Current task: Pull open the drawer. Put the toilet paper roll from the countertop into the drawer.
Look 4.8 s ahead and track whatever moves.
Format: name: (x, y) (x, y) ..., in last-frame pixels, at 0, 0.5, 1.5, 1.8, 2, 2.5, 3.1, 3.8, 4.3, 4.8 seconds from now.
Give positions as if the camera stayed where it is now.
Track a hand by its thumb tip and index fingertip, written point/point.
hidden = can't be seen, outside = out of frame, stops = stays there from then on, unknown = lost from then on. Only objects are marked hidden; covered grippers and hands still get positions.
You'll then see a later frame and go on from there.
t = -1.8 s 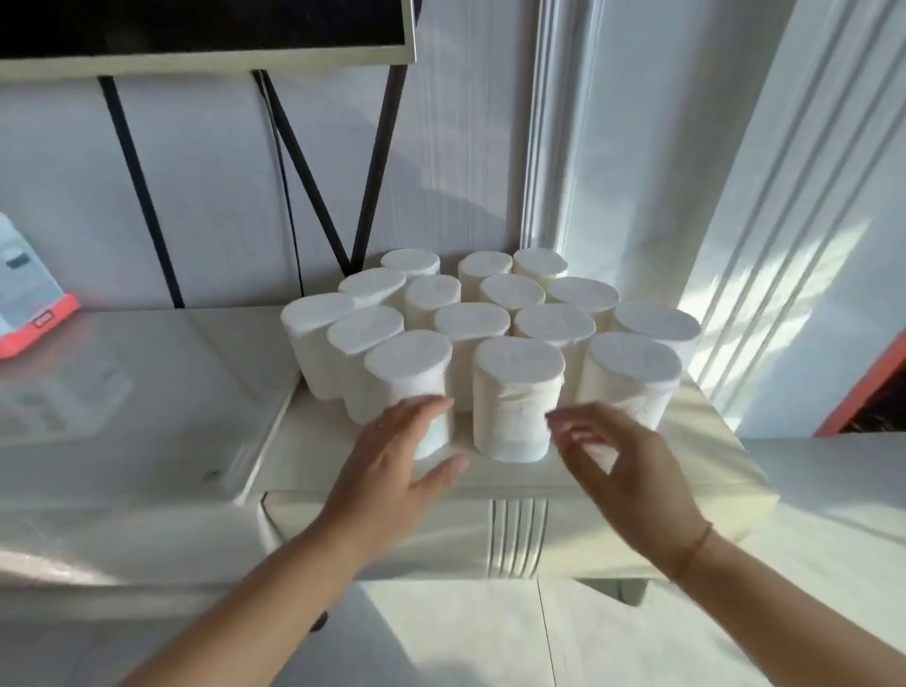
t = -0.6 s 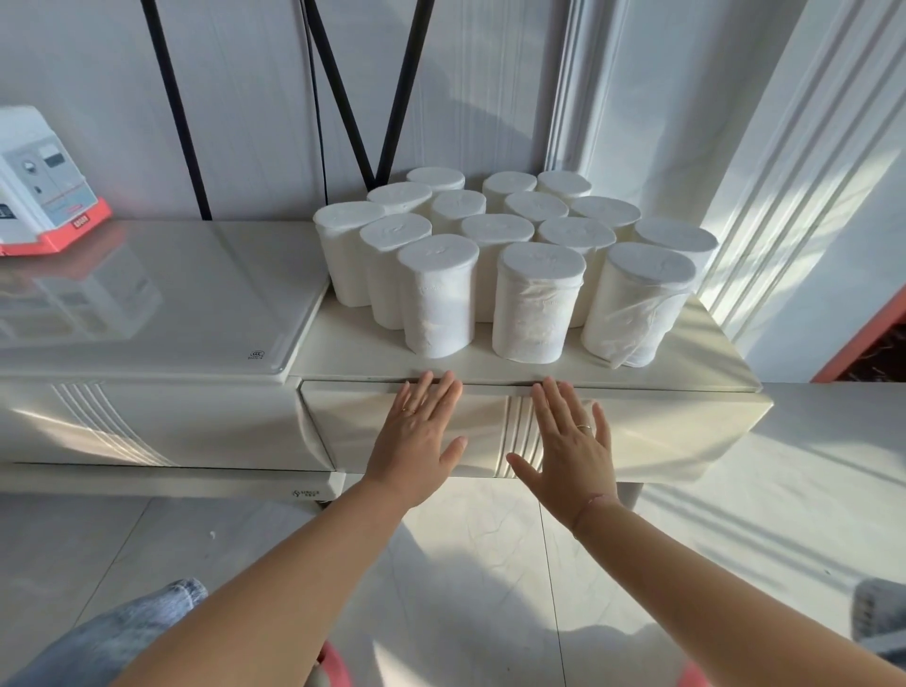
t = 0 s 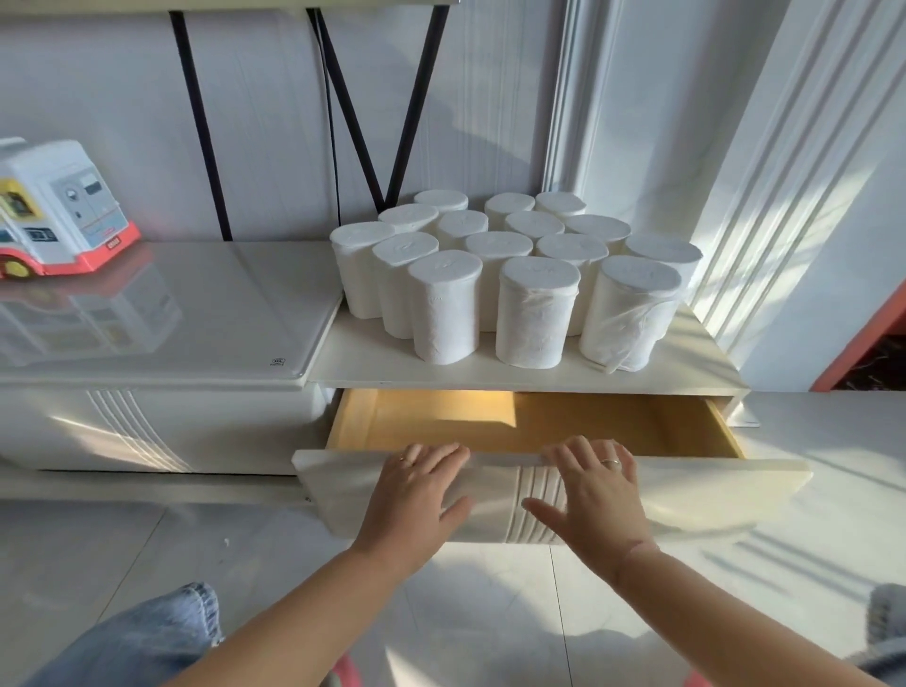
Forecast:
wooden drawer with cream front: (538, 467) (547, 505) (533, 536) stops
white toilet paper roll: (535, 312) (535, 312) (535, 312) (535, 312) (531, 310) (453, 395) (420, 453) (368, 431) stops
white toilet paper roll: (444, 306) (444, 306) (444, 306) (444, 306) (444, 306) (444, 306) (444, 306) (444, 306) (447, 299) (457, 447)
left hand: (472, 495)/(467, 448) (481, 565)/(465, 536) (406, 486)/(397, 452) (370, 453)/(351, 413) (377, 459)/(350, 410) (373, 442)/(351, 399) (375, 441)/(357, 400) (377, 443)/(365, 401) stops
right hand: (519, 495)/(537, 453) (537, 573)/(564, 559) (541, 417)/(567, 377) (519, 321)/(563, 297) (516, 317)/(558, 296) (448, 437)/(465, 372) (424, 456)/(441, 451) (414, 380)/(444, 381) (413, 307)/(483, 272) (436, 478)/(463, 405)

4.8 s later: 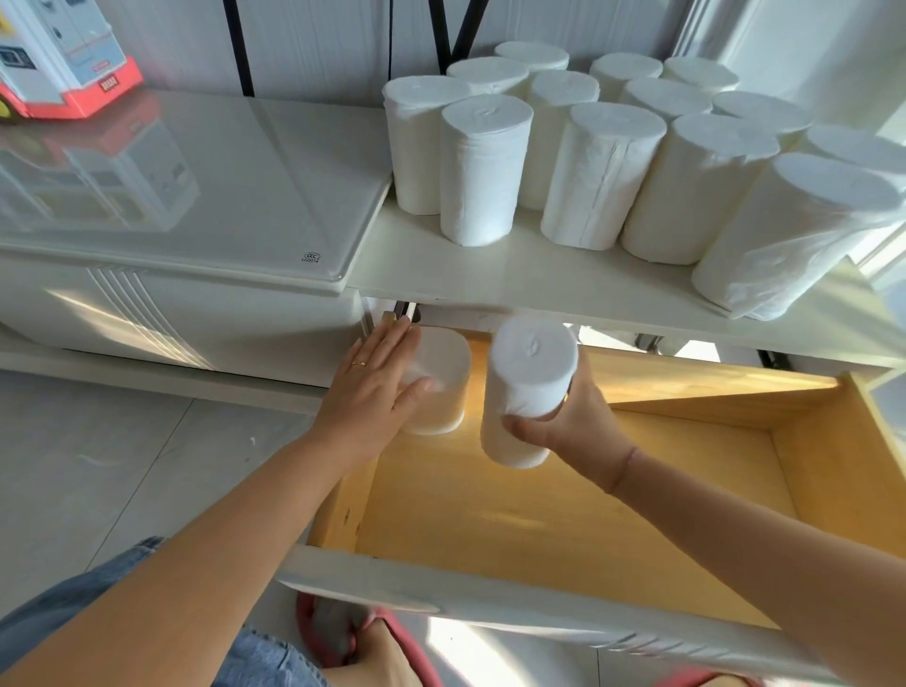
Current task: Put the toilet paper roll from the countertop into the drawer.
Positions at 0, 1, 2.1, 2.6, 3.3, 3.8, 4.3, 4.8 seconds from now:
white toilet paper roll: (527, 390) (463, 445) (442, 450) stops
white toilet paper roll: (793, 235) (793, 235) (793, 235) (780, 233) (559, 394) (545, 433) (453, 519) (395, 509)
left hand: (427, 372)/(415, 318) (425, 368)/(414, 320) (467, 385)/(456, 324) (488, 386)/(475, 325) (488, 386)/(470, 325) (477, 386)/(469, 327) (456, 380)/(452, 326) (455, 378)/(451, 325)
right hand: (499, 424)/(540, 339) (478, 419)/(492, 430) (640, 293)/(677, 294) (734, 254)/(801, 240) (556, 447)/(540, 374) (561, 426)/(539, 387) (465, 500)/(449, 488) (403, 507)/(426, 452)

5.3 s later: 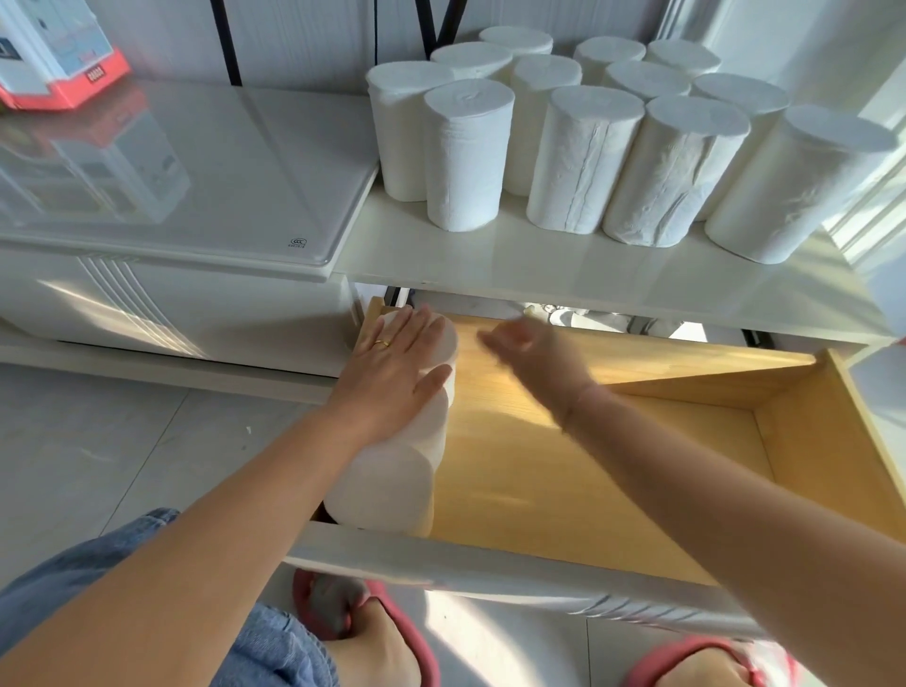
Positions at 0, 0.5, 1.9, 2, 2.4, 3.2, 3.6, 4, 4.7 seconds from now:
white toilet paper roll: (674, 171) (668, 171) (529, 384) (515, 376) (506, 363) (513, 350) stops
white toilet paper roll: (582, 159) (582, 159) (582, 159) (582, 159) (582, 159) (554, 163) (619, 269) (596, 403) (499, 433)
left hand: (444, 361)/(438, 311) (445, 357)/(441, 307) (473, 366)/(466, 311) (478, 365)/(472, 312) (482, 363)/(483, 313) stops
right hand: (474, 331)/(491, 343) (640, 191)/(713, 164) (542, 378)/(535, 392) (530, 365)/(527, 378) (509, 360)/(511, 384) (528, 192)/(553, 158) (612, 332)/(591, 264) (600, 454)/(580, 383) (514, 420)/(502, 428)

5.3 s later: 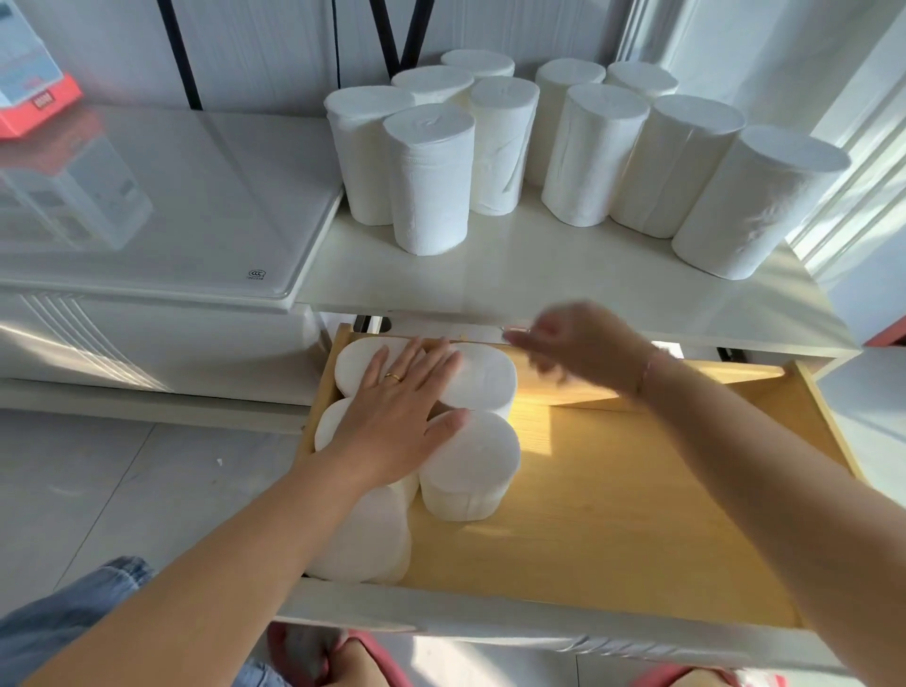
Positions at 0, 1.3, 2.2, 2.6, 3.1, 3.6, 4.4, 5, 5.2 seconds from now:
white toilet paper roll: (429, 178) (607, 407) (566, 534) (465, 540) stops
white toilet paper roll: (759, 201) (759, 201) (759, 201) (759, 201) (759, 201) (756, 202) (614, 424) (577, 422) (558, 408)
left hand: (463, 404)/(456, 343) (466, 404)/(461, 343) (463, 405)/(456, 343) (462, 402)/(457, 342) (523, 406)/(513, 347) (540, 407)/(526, 342) stops
right hand: (496, 333)/(526, 358) (597, 461)/(578, 366) (568, 505)/(561, 499) (493, 526)/(488, 544) (596, 346)/(609, 369) (726, 211)/(795, 189) (625, 477)/(600, 393) (585, 411)/(575, 426) (569, 384)/(562, 408)

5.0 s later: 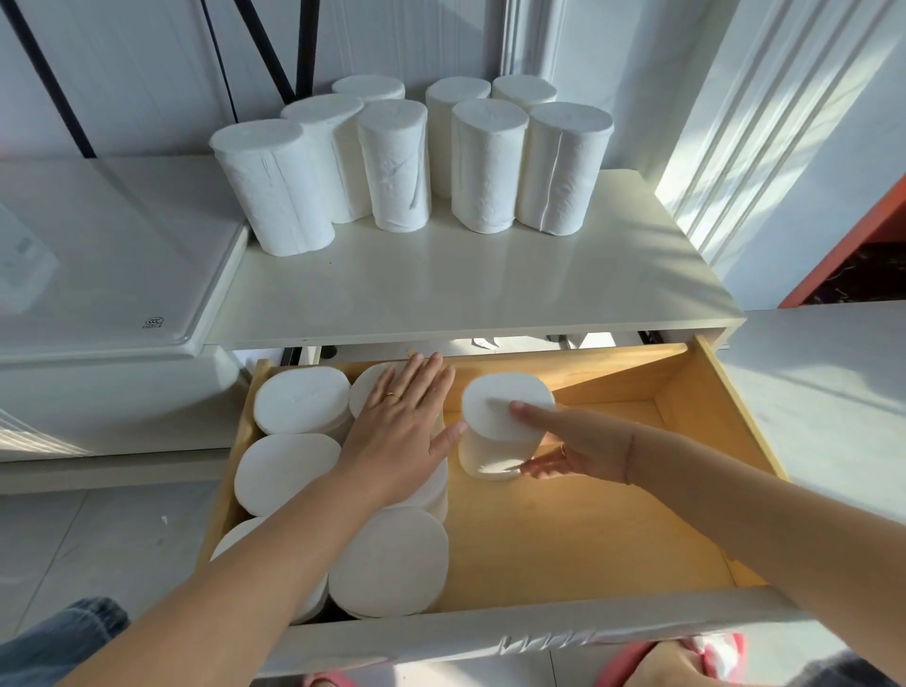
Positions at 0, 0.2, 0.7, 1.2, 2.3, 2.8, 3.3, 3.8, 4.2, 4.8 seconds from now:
white toilet paper roll: (503, 422) (484, 411) (484, 407) (489, 395) stops
white toilet paper roll: (273, 187) (273, 187) (273, 187) (273, 187) (273, 189) (339, 252) (591, 440) (558, 469) (504, 470) (495, 470)
left hand: (461, 414)/(448, 354) (459, 412)/(448, 352) (480, 421)/(457, 352) (417, 393)/(396, 338) (341, 375)/(310, 324) (350, 375)/(312, 323) (483, 446)/(472, 374) (484, 428)/(470, 361) (466, 404)/(480, 353) (484, 411)/(479, 354)
right hand: (507, 410)/(507, 425) (490, 386)/(493, 409) (488, 387)/(495, 406) (480, 342)/(508, 314) (262, 221)/(306, 180) (333, 300)/(339, 231) (621, 500)/(572, 442) (578, 480)/(554, 445) (508, 453)/(504, 466) (494, 402)/(529, 384)

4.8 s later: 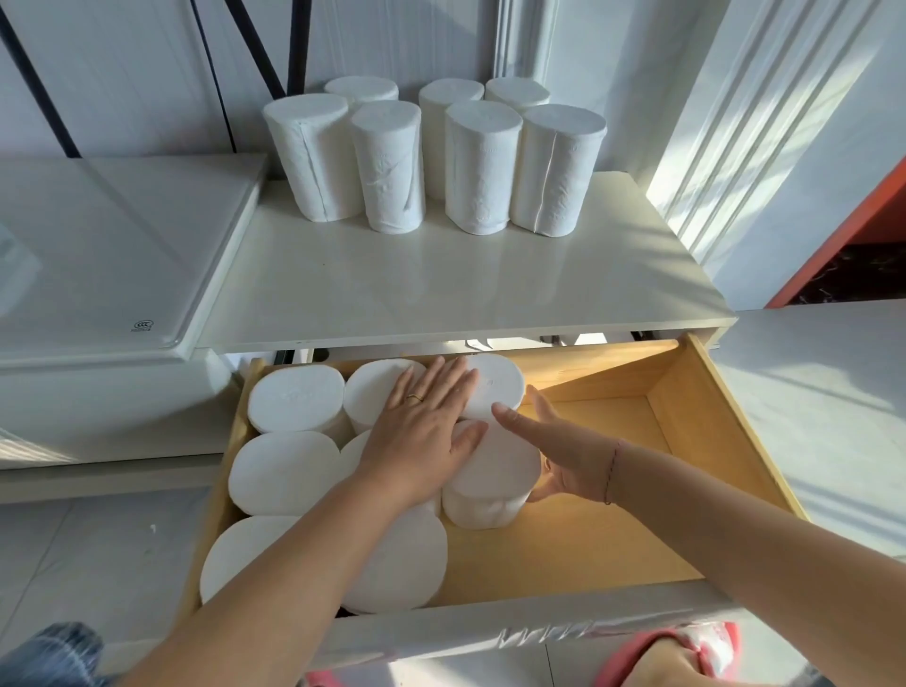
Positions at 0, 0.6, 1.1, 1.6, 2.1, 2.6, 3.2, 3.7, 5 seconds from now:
white toilet paper roll: (389, 166) (389, 166) (389, 161) (387, 166) (538, 299) (578, 428) (603, 454) (578, 548) (503, 552)
left hand: (482, 413)/(476, 356) (438, 386)/(414, 324) (414, 362)/(388, 311) (419, 366)/(391, 315) (437, 366)/(398, 315) (499, 426)/(489, 366) (497, 428)/(488, 367) (496, 428)/(489, 368) (513, 382)/(495, 321)
right hand: (492, 403)/(525, 385) (487, 272)/(500, 265) (361, 196)/(421, 162) (357, 198)/(411, 159) (515, 368)/(506, 303) (576, 487)/(579, 392) (603, 422)/(587, 396) (591, 530)/(601, 530) (541, 188)/(589, 159)

